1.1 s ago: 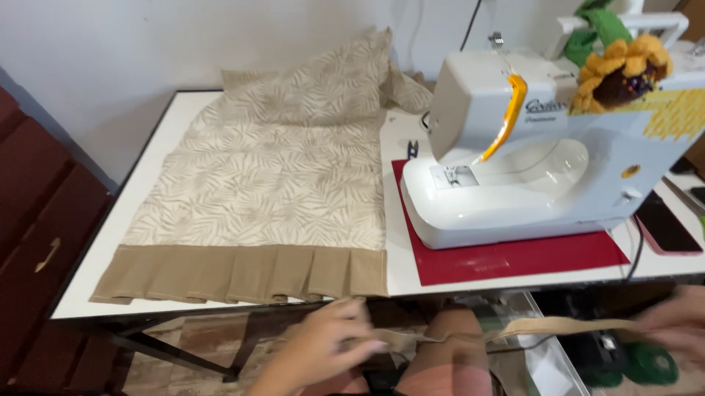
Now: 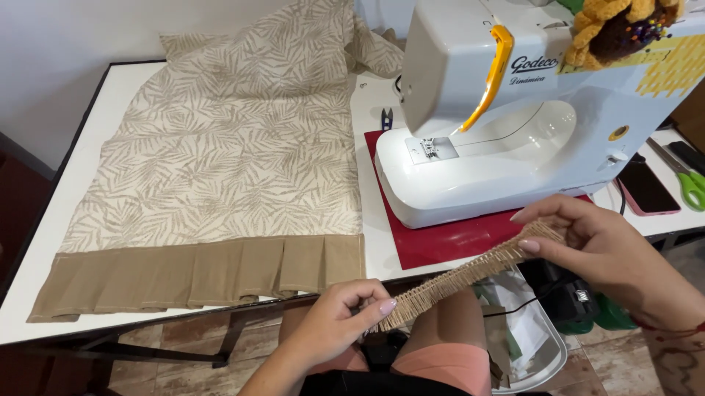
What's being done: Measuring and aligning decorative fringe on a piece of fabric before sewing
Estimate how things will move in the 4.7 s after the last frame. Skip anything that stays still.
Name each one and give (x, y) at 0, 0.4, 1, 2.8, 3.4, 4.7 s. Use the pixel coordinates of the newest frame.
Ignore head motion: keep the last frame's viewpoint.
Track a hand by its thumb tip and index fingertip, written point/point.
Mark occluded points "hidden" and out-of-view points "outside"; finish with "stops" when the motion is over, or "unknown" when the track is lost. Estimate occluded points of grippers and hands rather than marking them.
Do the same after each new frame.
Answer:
tan jute fringe strip: (457, 279) (443, 281) (377, 293) hidden hidden hidden
beige leaf-print fabric with tan pleated border: (229, 171) (229, 171) (229, 171) (230, 154) (251, 151) (264, 142)
left hand: (394, 303)/(385, 318) (372, 316)/(367, 327) (271, 282)/(261, 281) (352, 240)/(362, 229) (391, 228)/(387, 225) outside
right hand: (524, 243)/(517, 227) (513, 238)/(507, 211) (486, 350)/(479, 340) (419, 332)/(417, 345) (432, 313)/(429, 320) (641, 193)/(635, 171)

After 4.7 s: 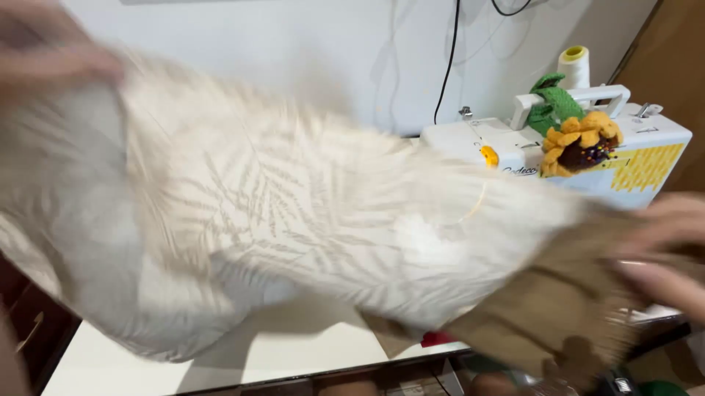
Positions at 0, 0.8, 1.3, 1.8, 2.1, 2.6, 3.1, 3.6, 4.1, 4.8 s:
tan jute fringe strip: hidden (476, 352) outside (456, 334) (458, 338) (454, 347) (448, 357) (449, 367) (447, 371) (444, 370)
beige leaf-print fabric with tan pleated border: (303, 220) (261, 268) (270, 273) (264, 274) (267, 273) (270, 275) (271, 274) (271, 274) (275, 274) (276, 271)
left hand: (125, 73)/(100, 73) (438, 282)/(441, 284) (449, 283)/(448, 285) (452, 298)/(463, 295) (453, 300)/(466, 295) (465, 311)/(464, 309) (464, 322)/(466, 313) (470, 331)/(466, 321) (468, 333)/(468, 326) (471, 326)/(468, 319)
right hand: (630, 268)/(621, 249) (530, 360)/(517, 354) outside (473, 295)/(471, 293) (470, 295)/(468, 290) (476, 298)/(493, 279) (481, 306)/(470, 297) (486, 311)/(483, 298) (485, 319)/(476, 312) (481, 325)/(475, 320)

